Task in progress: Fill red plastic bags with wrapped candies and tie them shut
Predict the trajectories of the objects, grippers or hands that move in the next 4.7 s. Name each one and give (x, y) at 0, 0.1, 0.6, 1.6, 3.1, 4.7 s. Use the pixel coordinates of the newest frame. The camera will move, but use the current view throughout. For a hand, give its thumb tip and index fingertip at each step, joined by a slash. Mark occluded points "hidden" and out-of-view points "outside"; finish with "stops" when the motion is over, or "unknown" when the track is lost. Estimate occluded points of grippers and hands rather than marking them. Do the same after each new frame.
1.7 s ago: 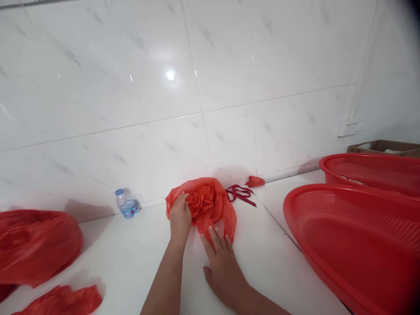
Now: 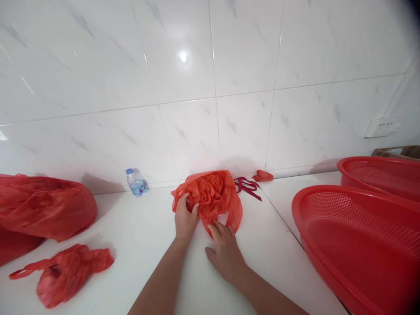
red plastic bag stuffed with spare bags: (209, 197) (207, 198) (205, 197) (223, 202) (207, 196) (197, 190)
single red plastic bag: hidden hidden hidden hidden (226, 227) (241, 212)
left hand: (196, 204)/(189, 194) (197, 204)/(185, 191) (186, 202)/(188, 193) (194, 203)/(200, 204) (191, 208)/(189, 207) (201, 217)/(202, 204)
right hand: (213, 248)/(208, 226) (213, 248)/(208, 226) (213, 247)/(209, 229) (218, 230)/(216, 213) (255, 212)/(253, 212) (272, 198)/(266, 204)

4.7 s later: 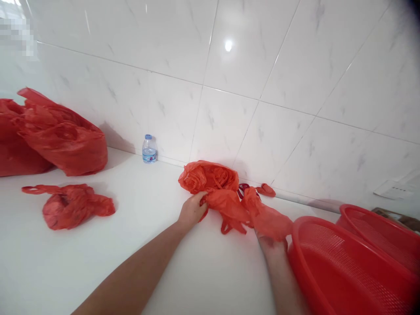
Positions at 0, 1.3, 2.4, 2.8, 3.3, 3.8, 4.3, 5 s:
single red plastic bag: (243, 213) (253, 200) (215, 216) (212, 220) (228, 242) (226, 252) (196, 234) (210, 244)
left hand: (205, 203)/(208, 193) (210, 170)/(208, 166) (192, 226)/(195, 227) (193, 225)/(191, 226) (212, 252)/(214, 244) (212, 241)/(209, 242) (172, 207)/(170, 210) (189, 222)/(189, 212)
right hand: (275, 212)/(268, 214) (255, 208)/(242, 212) (239, 227)/(246, 219) (244, 228)/(246, 220) (218, 247)/(215, 240) (208, 260)/(200, 257) (216, 249)/(211, 245) (222, 241)/(221, 241)

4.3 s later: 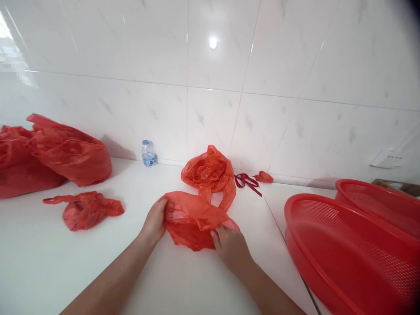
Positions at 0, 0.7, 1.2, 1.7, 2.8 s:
single red plastic bag: (196, 220) (210, 228) (227, 228) (218, 226) (221, 232)
left hand: (171, 200)/(170, 202) (187, 209)/(186, 201) (199, 229)/(199, 233) (220, 252)/(222, 247) (218, 253)/(216, 240)
right hand: (215, 231)/(211, 229) (220, 224)/(220, 226) unknown

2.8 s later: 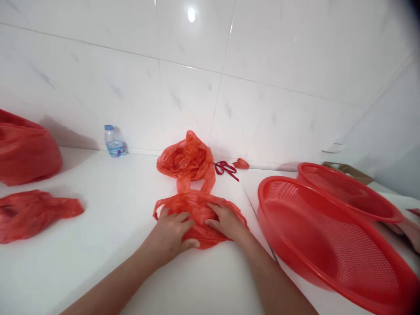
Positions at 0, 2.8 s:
single red plastic bag: (200, 219) (183, 232)
red plastic colander: (346, 192) (243, 195)
left hand: (198, 239)/(196, 227) (151, 210)/(180, 190)
right hand: (206, 221)/(207, 203) (322, 203)/(307, 190)

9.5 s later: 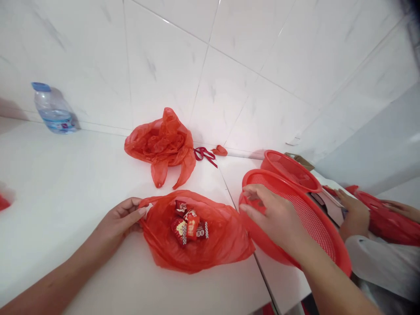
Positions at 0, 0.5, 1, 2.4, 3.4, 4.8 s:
single red plastic bag: (195, 233) (189, 233) (197, 234) (194, 215) (183, 206) (187, 213)
red plastic colander: (295, 223) (284, 223) (279, 213) stops
left hand: (149, 209)/(149, 210) (149, 212)/(147, 205) (148, 205)/(145, 209) (189, 198)/(190, 184) (173, 182)/(175, 183) (175, 188)/(174, 191)
right hand: (246, 206)/(245, 195) (276, 264)/(262, 243) (252, 253)/(252, 228) (212, 195)/(210, 191) (202, 185)/(198, 185) (205, 181)/(198, 200)

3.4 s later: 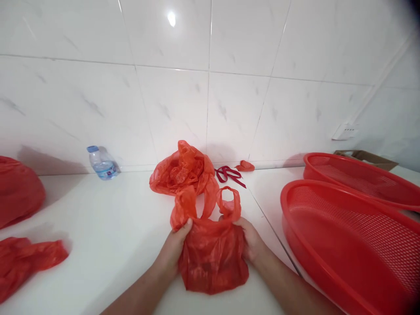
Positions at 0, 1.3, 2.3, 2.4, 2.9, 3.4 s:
single red plastic bag: (211, 252) (217, 264) (223, 276) (222, 275) (216, 269) (221, 276)
left hand: (197, 220)/(200, 218) (200, 227)/(199, 232) (212, 240)/(216, 241) (203, 229)/(208, 236) (201, 222)/(203, 222) (213, 230)/(219, 234)
right hand: (230, 220)/(226, 220) (232, 217)/(228, 245) (218, 223)/(224, 238) (220, 227)/(228, 238) (221, 241)/(217, 222) (223, 233)/(218, 229)

